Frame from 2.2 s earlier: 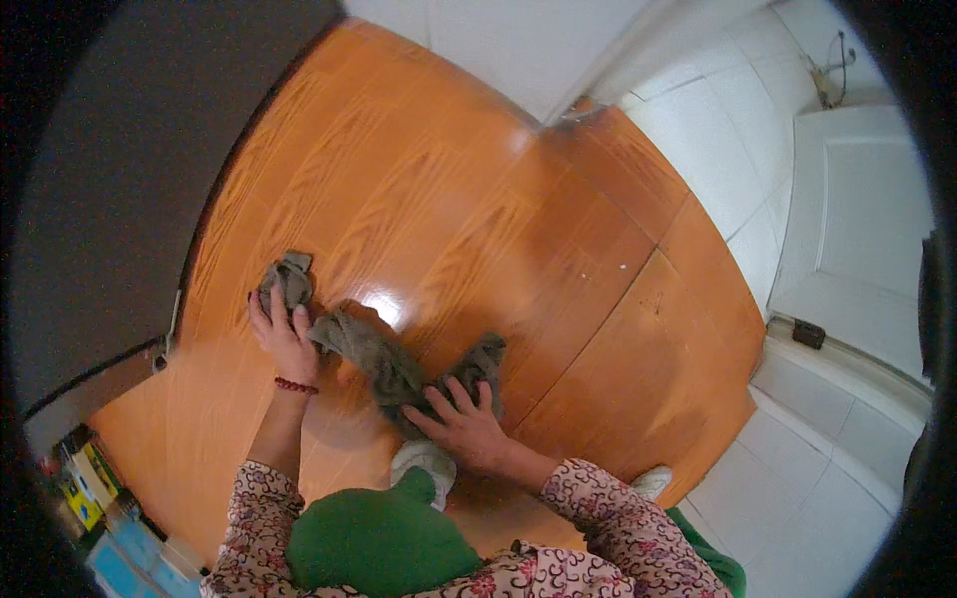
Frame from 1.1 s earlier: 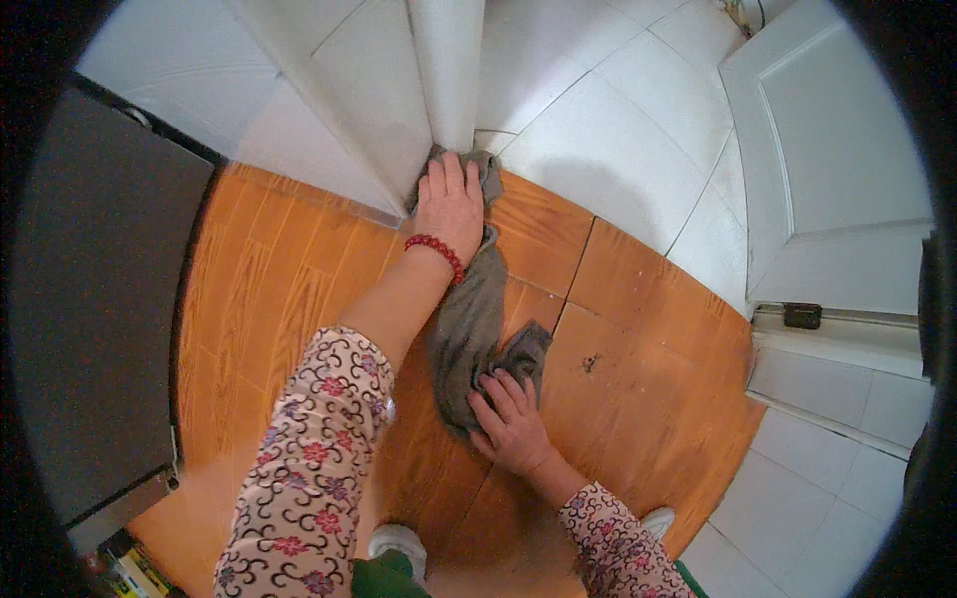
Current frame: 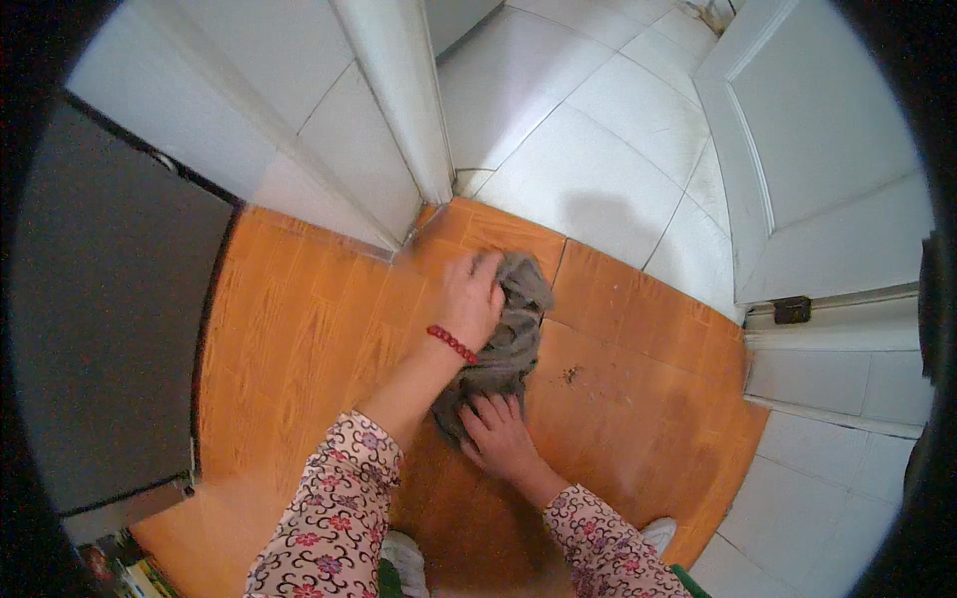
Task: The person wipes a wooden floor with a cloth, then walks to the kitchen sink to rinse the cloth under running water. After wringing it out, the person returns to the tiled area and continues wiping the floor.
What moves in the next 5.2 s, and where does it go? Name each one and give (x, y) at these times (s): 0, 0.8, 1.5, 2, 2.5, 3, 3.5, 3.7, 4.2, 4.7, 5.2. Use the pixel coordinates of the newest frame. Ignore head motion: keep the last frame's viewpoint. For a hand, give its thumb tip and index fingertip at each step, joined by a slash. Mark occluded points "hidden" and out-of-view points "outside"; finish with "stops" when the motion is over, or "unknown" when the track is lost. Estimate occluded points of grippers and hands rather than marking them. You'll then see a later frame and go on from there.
gray-brown cleaning cloth: (508, 341) (483, 318) (512, 304) (510, 441) (546, 386) (586, 449) (615, 378) (651, 299) (659, 405) (679, 383) (648, 386)
left hand: (495, 287)/(490, 262) (452, 238)/(433, 217) (494, 308)/(491, 274) (466, 452)/(481, 432) (509, 394)/(524, 382) (542, 444)/(555, 421) (588, 356)/(601, 348) (602, 284)/(628, 271) (618, 442)/(639, 434) (617, 425)/(641, 411) (596, 416)/(620, 406)
right hand: (465, 441)/(462, 408) (471, 428)/(469, 395) (485, 397)/(462, 377) (534, 501)/(512, 488) (587, 421)/(563, 415) (662, 471)/(639, 461) (651, 399)/(641, 381) (698, 331)/(702, 306) (683, 392)/(698, 376) (711, 355)/(725, 339) (674, 389)/(687, 366)

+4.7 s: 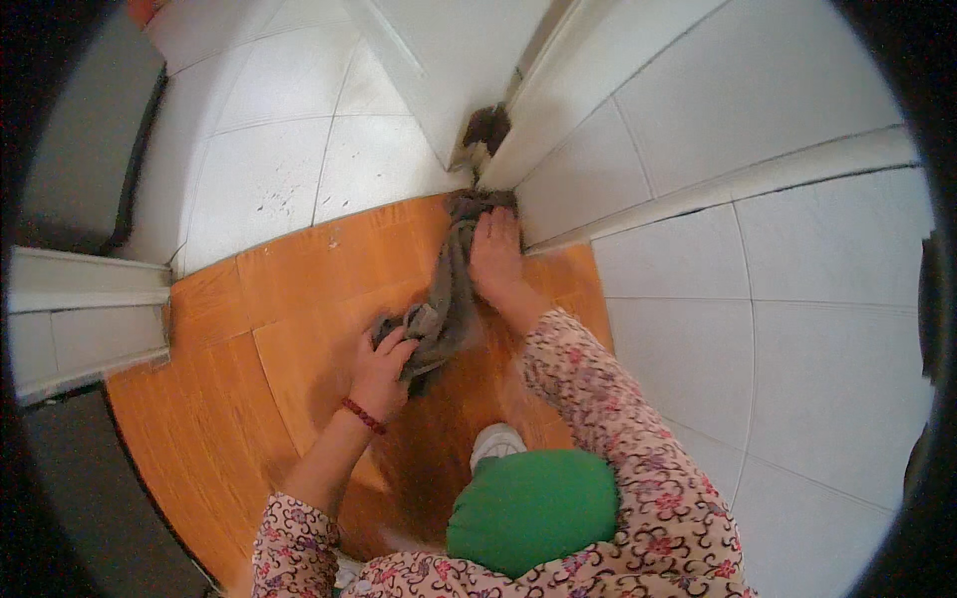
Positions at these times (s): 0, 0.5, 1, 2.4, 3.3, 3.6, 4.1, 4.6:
gray-brown cleaning cloth: (449, 292) (419, 314) (473, 325) (493, 329) (436, 345) (442, 361) (330, 225) (354, 329)
left hand: (400, 372)/(413, 346) (388, 372)/(400, 351) (433, 381)/(447, 362) (438, 391)/(449, 370) (401, 404)/(411, 382) (432, 420)/(444, 404) (311, 273)/(323, 245) (347, 365)/(350, 354)
right hand: (483, 239)/(488, 212) (455, 299)/(454, 268) (493, 298)/(513, 266) (545, 295)/(549, 265) (471, 319)/(479, 281) (464, 372)/(460, 322) (375, 230)/(386, 194) (408, 352)/(376, 322)

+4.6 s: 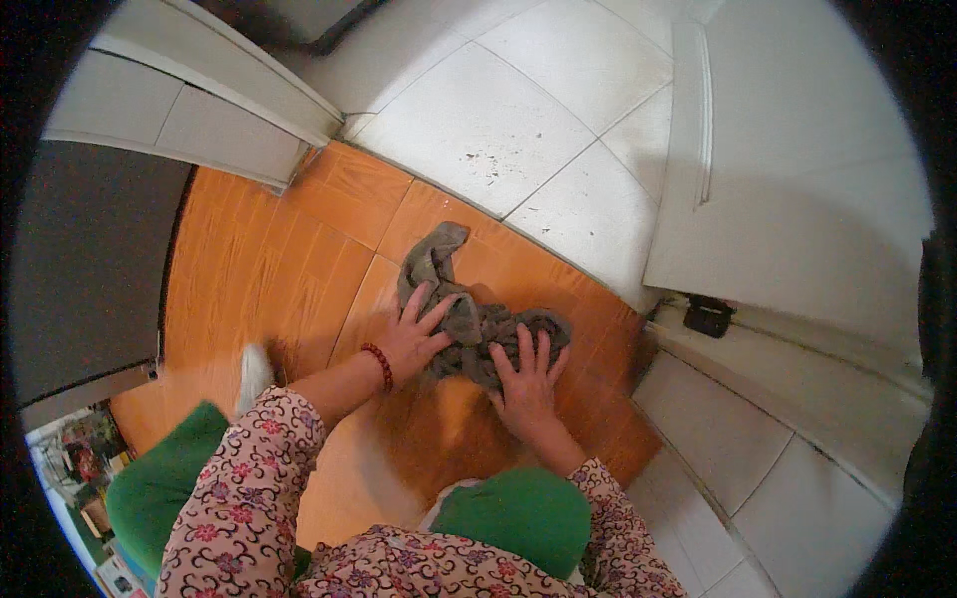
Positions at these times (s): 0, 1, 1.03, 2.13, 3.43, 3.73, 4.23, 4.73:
gray-brown cleaning cloth: (471, 324) (433, 210) (446, 185) (523, 129) (464, 253) (473, 246) (528, 162) (494, 220)
left hand: (437, 344)/(447, 336) (394, 195)/(412, 193) (407, 162)/(426, 158) (480, 94)/(505, 81) (424, 219)/(451, 228) (443, 210)/(475, 219) (487, 146)/(521, 142) (451, 190)/(483, 196)
right hand: (495, 386)/(496, 344) (453, 283)/(441, 259) (463, 246)/(453, 222) (551, 201)/(571, 178) (453, 325)/(453, 307) (441, 349)/(437, 336) (522, 238)/(532, 215) (475, 288)/(500, 262)

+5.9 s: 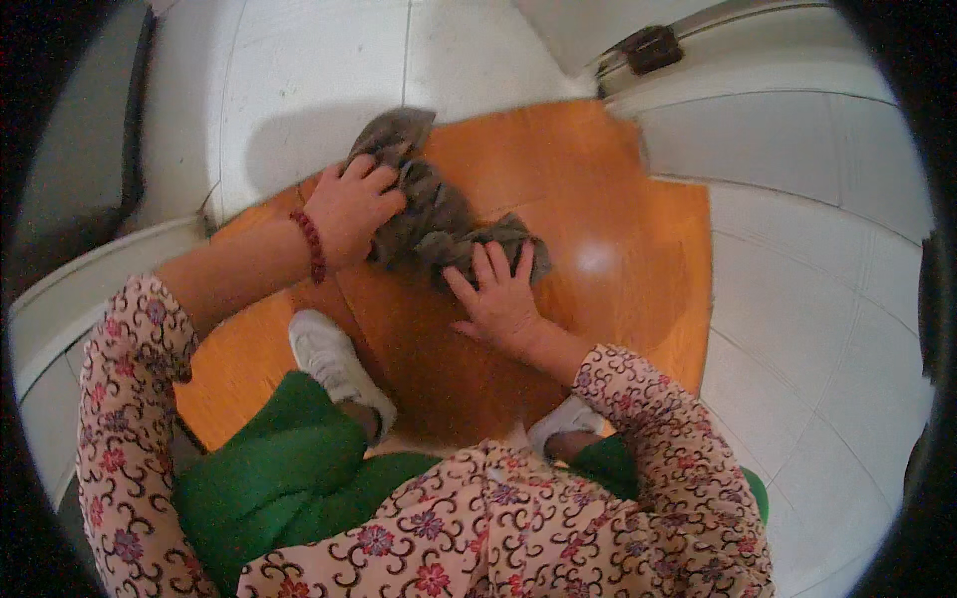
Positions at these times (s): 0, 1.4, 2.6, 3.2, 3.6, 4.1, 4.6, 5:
gray-brown cleaning cloth: (431, 217) (475, 144) (437, 114) (354, 145) (325, 62) (295, 100) (305, 188) (315, 61)
left hand: (362, 228)/(390, 202) (408, 189)/(425, 145) (389, 171)/(419, 140) (330, 179)/(333, 169) (279, 102)/(267, 81) (250, 114)/(242, 97) (283, 197)/(264, 200) (276, 113)/(257, 102)
right hand: (462, 321)/(450, 270) (533, 108)/(563, 98) (472, 139)/(491, 119) (389, 169)/(399, 151) (351, 80)/(367, 77) (320, 111)/(317, 112) (344, 202)/(337, 187) (374, 81)/(366, 62)

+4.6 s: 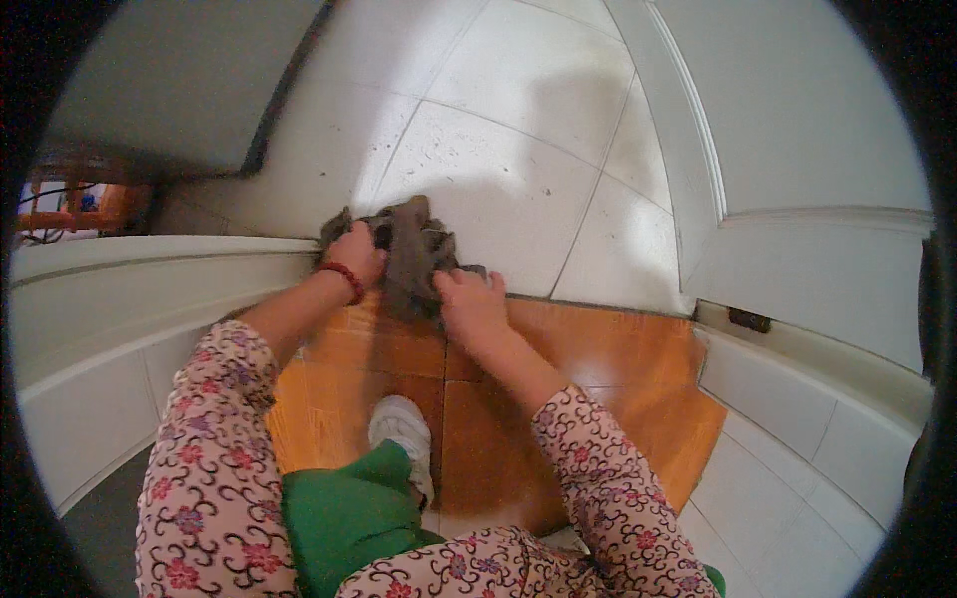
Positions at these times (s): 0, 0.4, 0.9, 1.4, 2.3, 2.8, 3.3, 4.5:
gray-brown cleaning cloth: (411, 262) (490, 164) (483, 207) (432, 199) (489, 186) (579, 256) (503, 261) (539, 317)
left hand: (385, 254)/(365, 243) (429, 183)/(415, 157) (461, 215)/(445, 211) (400, 163)/(378, 143) (438, 134)/(444, 112) (539, 255)/(557, 230) (471, 264)/(479, 239) (484, 349)/(515, 336)
right hand: (441, 300)/(441, 282) (532, 224)/(535, 201) (524, 257)/(521, 237) (463, 290)/(456, 271) (518, 240)/(531, 234) (584, 282)/(614, 253) (533, 306)/(535, 267) (568, 380)/(583, 345)

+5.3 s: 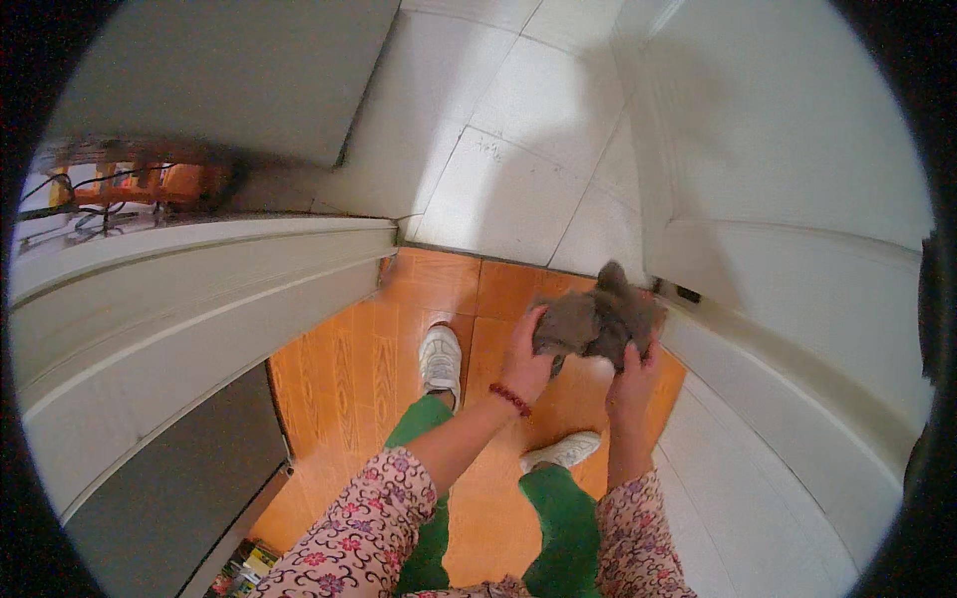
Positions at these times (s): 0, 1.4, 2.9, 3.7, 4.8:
gray-brown cleaning cloth: (595, 321) (604, 503) outside hidden hidden
left hand: (553, 343)/(544, 307) (557, 526)/(549, 475) outside unknown
right hand: (628, 344)/(642, 322) (688, 536)/(721, 449) unknown

